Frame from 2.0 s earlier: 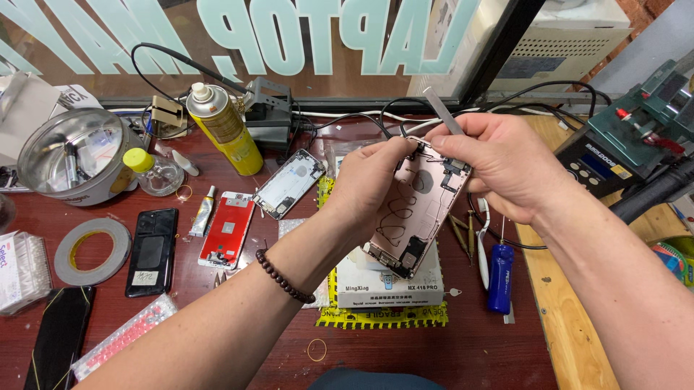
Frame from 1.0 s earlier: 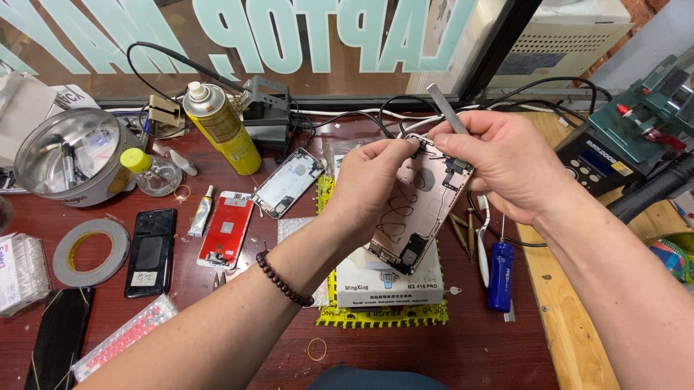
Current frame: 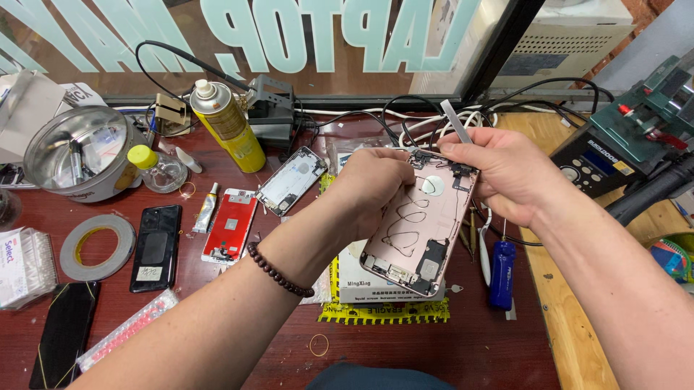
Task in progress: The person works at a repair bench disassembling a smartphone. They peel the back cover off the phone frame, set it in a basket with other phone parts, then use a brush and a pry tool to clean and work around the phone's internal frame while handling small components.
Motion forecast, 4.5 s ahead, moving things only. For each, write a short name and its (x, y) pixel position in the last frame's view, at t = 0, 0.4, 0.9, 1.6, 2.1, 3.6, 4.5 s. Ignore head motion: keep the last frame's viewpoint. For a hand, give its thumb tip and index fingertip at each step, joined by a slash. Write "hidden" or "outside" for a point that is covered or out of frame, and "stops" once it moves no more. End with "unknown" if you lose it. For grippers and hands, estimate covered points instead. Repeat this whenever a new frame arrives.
rose-gold phone housing: (420, 224) (424, 227) (419, 227) (392, 232) stops
metal tweezers: (459, 126) (452, 130) (440, 138) (414, 183) (416, 185) (409, 185) (406, 186)
left hand: (416, 173)/(420, 160) (416, 179)/(421, 162) (420, 168)/(418, 174) (386, 187)/(388, 168) (387, 189)/(390, 169) (380, 188)/(390, 170) (380, 189)/(389, 171)
right hand: (450, 147)/(443, 146) (441, 154)/(439, 155) (432, 160)/(435, 165) (425, 193)/(426, 187) (424, 190)/(427, 187) (412, 196)/(420, 196) (413, 196)/(422, 198)

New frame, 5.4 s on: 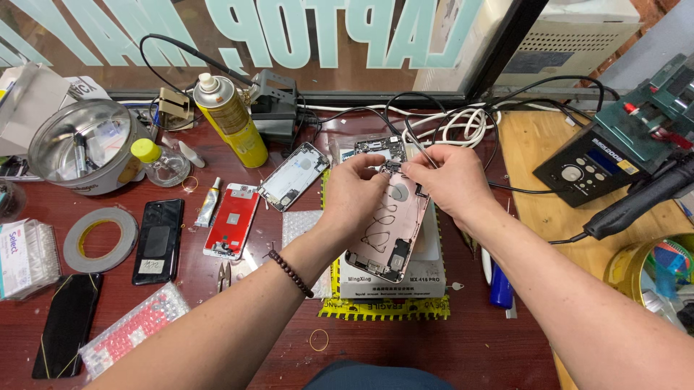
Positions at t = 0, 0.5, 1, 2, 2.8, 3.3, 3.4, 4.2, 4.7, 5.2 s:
rose-gold phone housing: (388, 224) (393, 225) (396, 231) (403, 242) (412, 233) (413, 228) (414, 227) (416, 223) (408, 229) (409, 231)
metal tweezers: (422, 149) (434, 155) (440, 151) (444, 155) (447, 153) (447, 150) (448, 150) (452, 148) (461, 143) (460, 148)
left hand: (385, 176)/(381, 161) (391, 179)/(387, 166) (411, 176)/(398, 161) (392, 180)/(398, 175) (401, 169)/(406, 163) (403, 163)/(408, 155) (404, 163)/(408, 152) (407, 155)/(409, 162) (408, 160)/(418, 158) (415, 168)/(421, 162)
right hand: (406, 168)/(409, 172) (417, 170)/(419, 175) (425, 167)/(425, 173) (426, 171)/(424, 171) (429, 162)/(432, 158) (432, 157)/(441, 150) (433, 154)/(442, 147) (436, 157)/(442, 157) (436, 156)/(440, 157) (435, 159)/(438, 162)

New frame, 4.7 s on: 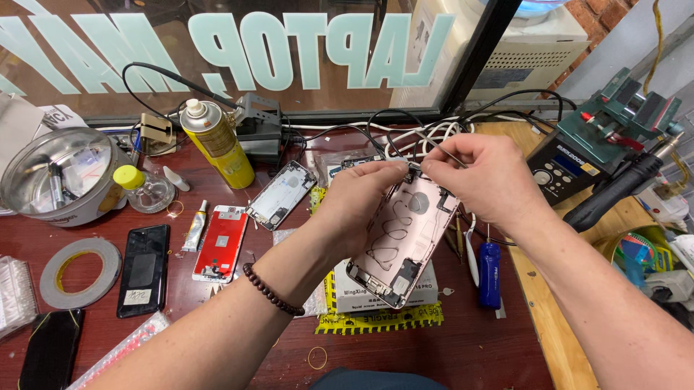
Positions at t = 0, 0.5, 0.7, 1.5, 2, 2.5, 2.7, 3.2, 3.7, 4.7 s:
metal tweezers: (447, 154) (447, 158) (446, 160) (439, 162) (449, 157) (448, 160) (448, 162) (439, 164) stops
left hand: (400, 171)/(408, 169) (407, 178)/(412, 173) (405, 179)/(411, 173) (403, 175)/(409, 173) (406, 176)/(411, 171) (404, 180)/(408, 176) (406, 180)/(410, 175) (399, 187)/(398, 176) stops

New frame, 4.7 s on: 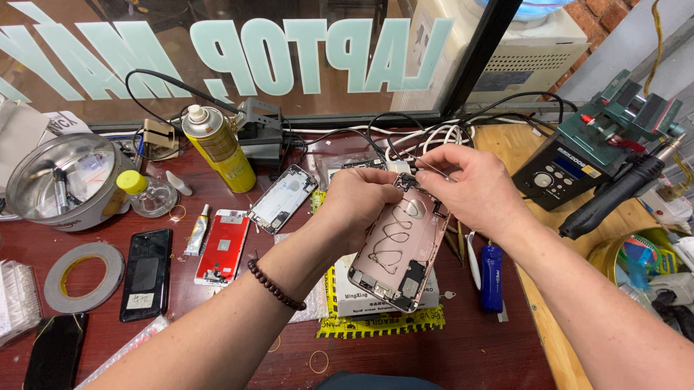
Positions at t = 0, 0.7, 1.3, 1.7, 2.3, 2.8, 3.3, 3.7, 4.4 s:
rose-gold phone housing: (400, 244) (397, 238) (366, 232) (372, 242) stops
metal tweezers: (434, 170) (437, 168) (440, 235) hidden hidden hidden hidden hidden hidden
brass precision screwdriver: (461, 243) (461, 243) hidden hidden hidden (460, 227) (466, 224) (466, 221) (465, 216)
left hand: (402, 192)/(404, 184) (400, 190)/(403, 177) (360, 191)/(360, 170) (368, 204)/(368, 184) stops
right hand: (421, 179)/(422, 171) (422, 183)/(420, 175) (438, 228)/(435, 233) (441, 232)/(440, 232) (437, 228)/(441, 221) (447, 231)/(451, 224) (447, 247)/(455, 242) (445, 224)/(444, 211) (461, 225)/(473, 227)

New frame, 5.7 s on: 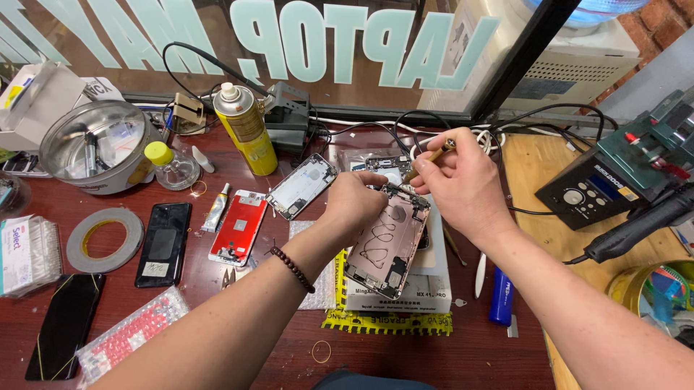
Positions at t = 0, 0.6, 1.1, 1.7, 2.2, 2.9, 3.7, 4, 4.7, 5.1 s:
brass precision screwdriver: (429, 160) (432, 164) (427, 164) (420, 165) (407, 166) (406, 160) (407, 158) (410, 159) hidden hidden
right hand: (419, 161)/(430, 150) (421, 162)/(433, 144) (415, 163)/(425, 145) (412, 163)/(419, 146) (396, 162)/(408, 154) (396, 169)/(400, 155) (399, 159)/(392, 152) (409, 162)/(396, 150) (405, 187)/(401, 173) (402, 187)/(404, 184)

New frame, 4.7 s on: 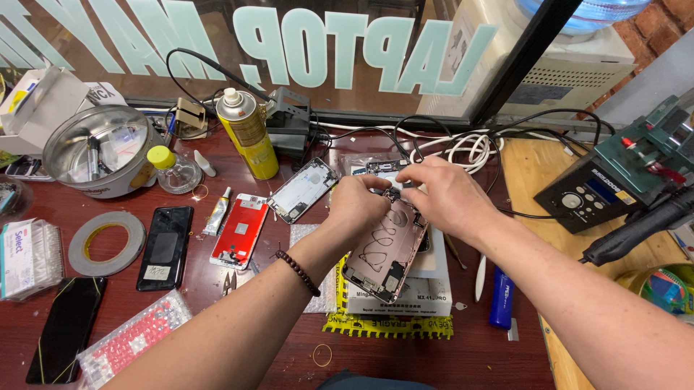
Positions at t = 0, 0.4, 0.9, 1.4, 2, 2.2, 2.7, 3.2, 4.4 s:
left hand: (387, 204)/(389, 187) (385, 204)/(387, 187) (383, 203)/(389, 187) (383, 204)/(389, 188) (384, 204)/(390, 187) (387, 205)/(390, 187) (385, 204)/(392, 189) (390, 203)/(395, 190) (402, 201)/(412, 190)
right hand: (407, 192)/(403, 178) (404, 192)/(406, 189) (405, 191)/(408, 190) (405, 192)/(409, 189) (406, 191)/(410, 188) (406, 195)/(408, 189) (408, 195)/(409, 191) (411, 197)/(405, 191) (426, 181)/(420, 182)

